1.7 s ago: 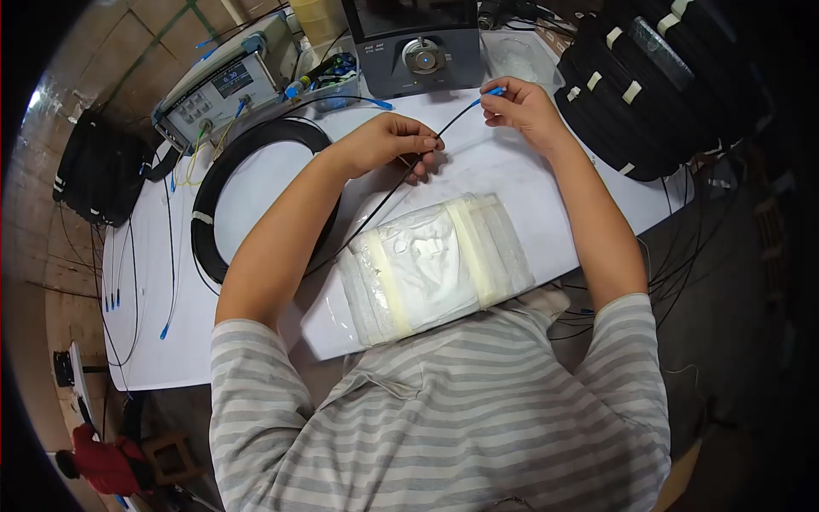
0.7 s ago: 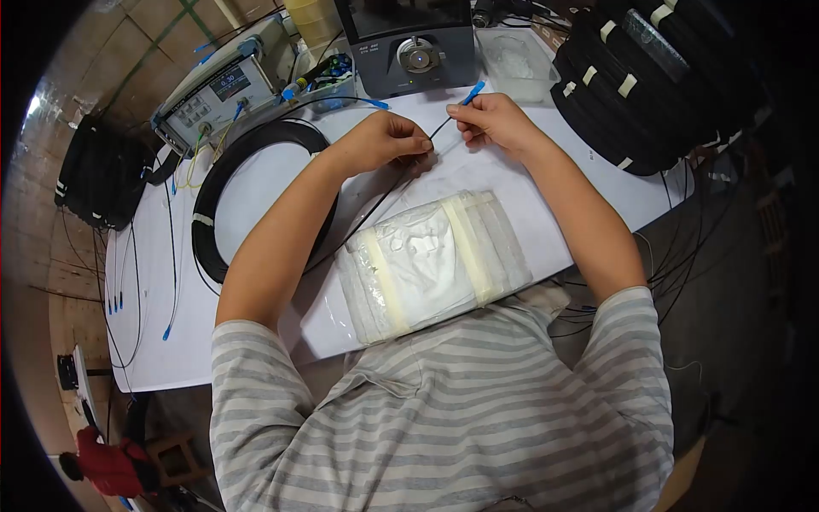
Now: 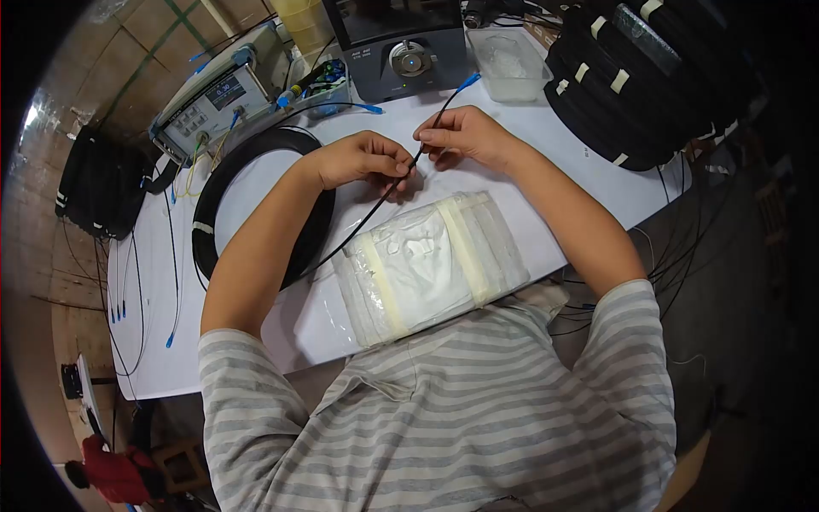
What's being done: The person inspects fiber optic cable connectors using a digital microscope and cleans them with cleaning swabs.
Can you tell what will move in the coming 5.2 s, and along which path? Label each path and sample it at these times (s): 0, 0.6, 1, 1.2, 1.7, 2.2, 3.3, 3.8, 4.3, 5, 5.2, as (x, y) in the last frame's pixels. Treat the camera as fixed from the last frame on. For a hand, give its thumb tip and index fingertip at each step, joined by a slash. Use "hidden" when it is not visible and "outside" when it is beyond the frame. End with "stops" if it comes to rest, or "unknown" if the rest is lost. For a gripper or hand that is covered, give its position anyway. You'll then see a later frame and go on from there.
left hand: (407, 170)/(409, 177) (394, 150)/(400, 162) (394, 150)/(400, 161) (393, 149)/(400, 160) (396, 152)/(396, 163) (399, 161)/(392, 162) (406, 180)/(395, 173) (406, 184)/(394, 177) (400, 177)/(393, 173) (432, 104)/(440, 119) (428, 110)/(434, 122)
right hand: (421, 132)/(416, 138) (406, 123)/(420, 139) (404, 124)/(416, 142) (400, 124)/(407, 139) (404, 116)/(407, 135) (410, 129)/(417, 147) (445, 92)/(440, 108) (452, 83)/(442, 78) (462, 74)/(452, 65) (446, 78)/(441, 84) (445, 88)/(446, 101)

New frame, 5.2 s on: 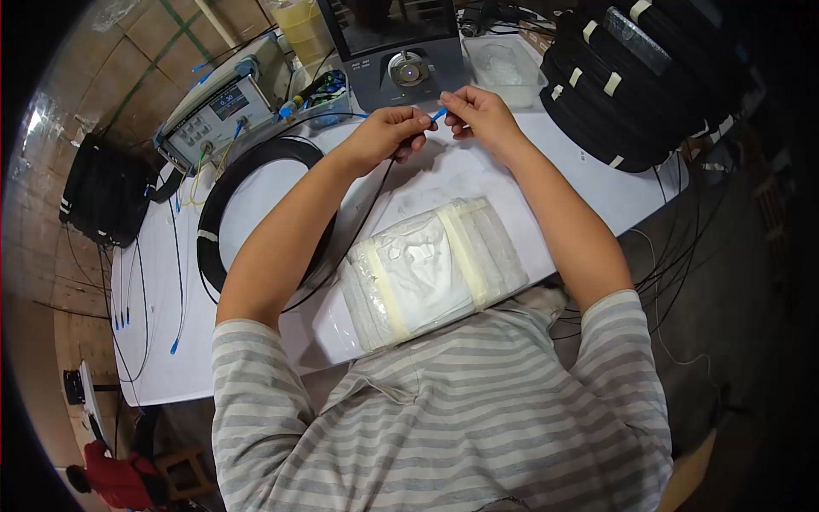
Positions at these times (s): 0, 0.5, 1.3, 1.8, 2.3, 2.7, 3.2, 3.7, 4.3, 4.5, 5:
left hand: (426, 118)/(432, 130) (424, 137)/(429, 139) (421, 129)/(422, 134) (420, 127)/(422, 134) (421, 124)/(419, 129) (420, 122)/(418, 127) (419, 121)/(417, 126) (423, 123)/(418, 127) (420, 126)/(415, 122) (417, 128)/(411, 124) (421, 128)/(418, 126)
right hand: (442, 97)/(443, 110) (436, 111)/(444, 132) (428, 125)/(429, 117) (429, 126)/(426, 120) (433, 117)/(425, 110) (435, 113)/(427, 112) (434, 113)/(427, 113) (428, 121)/(427, 106) (432, 120)/(425, 107) (432, 122)/(426, 112) (436, 121)/(430, 111)

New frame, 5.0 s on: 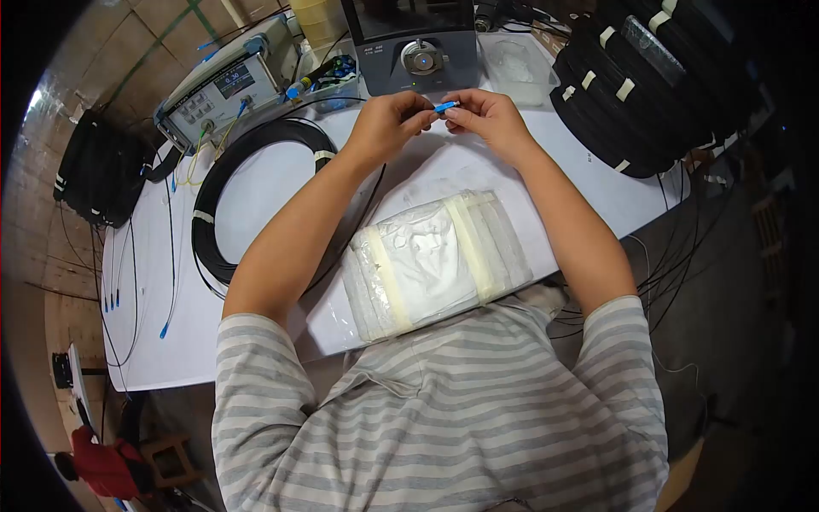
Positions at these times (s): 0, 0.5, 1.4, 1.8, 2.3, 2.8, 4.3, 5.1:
coiled black fiber optic cable with blue connectors: (267, 201) (267, 201) (267, 201) (268, 201) (268, 200) (263, 202) (264, 200) (283, 192)
left hand: (433, 117)/(429, 115) (430, 115)/(428, 113) (433, 119)/(429, 123) (430, 114)/(427, 127) (430, 122)/(434, 127) (398, 119)/(394, 128) (342, 172)/(305, 136) (303, 267)/(318, 228)
right hand: (449, 111)/(442, 101) (443, 113)/(439, 104) (443, 111)/(442, 100) (449, 108)/(440, 101) (467, 108)/(474, 122) (425, 97)/(432, 95) (368, 113)/(375, 105) (452, 118)/(459, 116)

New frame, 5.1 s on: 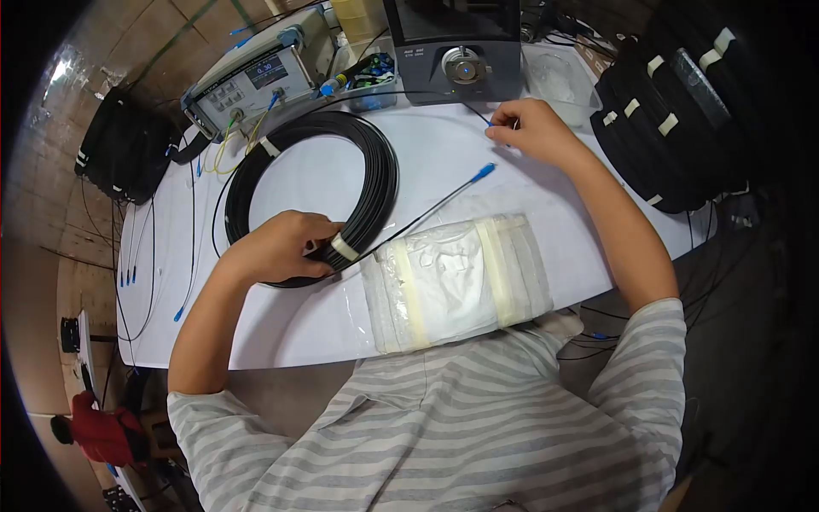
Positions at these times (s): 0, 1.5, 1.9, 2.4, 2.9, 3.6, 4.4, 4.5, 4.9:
left hand: (327, 274)/(345, 235) (466, 174)/(450, 177) (463, 170)/(450, 176) (454, 165)/(451, 165) (587, 66)/(576, 39) (437, 146)/(440, 136) (465, 156)/(461, 124) (464, 157)/(460, 126) (465, 155)/(458, 130)
right hand: (490, 133)/(498, 131) (473, 148)/(475, 149) (473, 146)/(475, 148) (488, 137)/(483, 138) (463, 168)/(464, 169) (461, 202)/(465, 204) (440, 260)/(451, 249) (439, 256)/(450, 244) (441, 250)/(452, 241)

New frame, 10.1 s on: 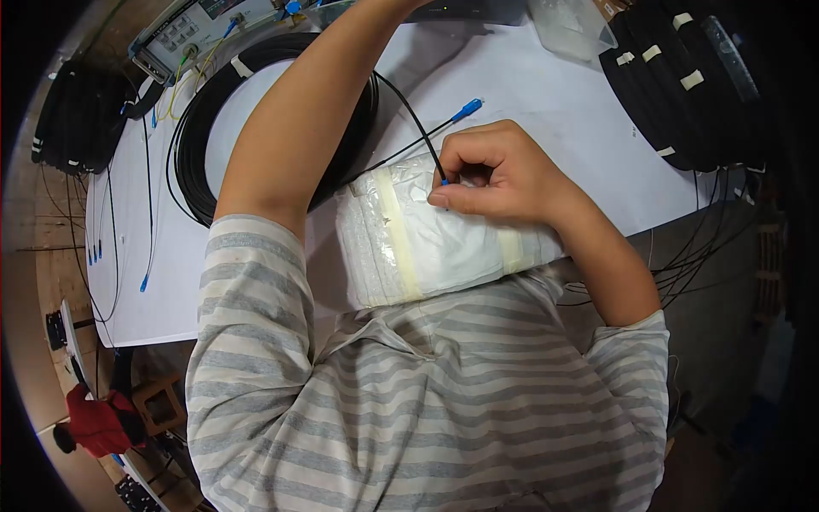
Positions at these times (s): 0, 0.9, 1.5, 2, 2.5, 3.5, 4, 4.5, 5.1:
right hand: (437, 197)/(454, 181) (472, 125)/(484, 125) (493, 24)/(485, 8) (486, 18)/outside outside outside stops

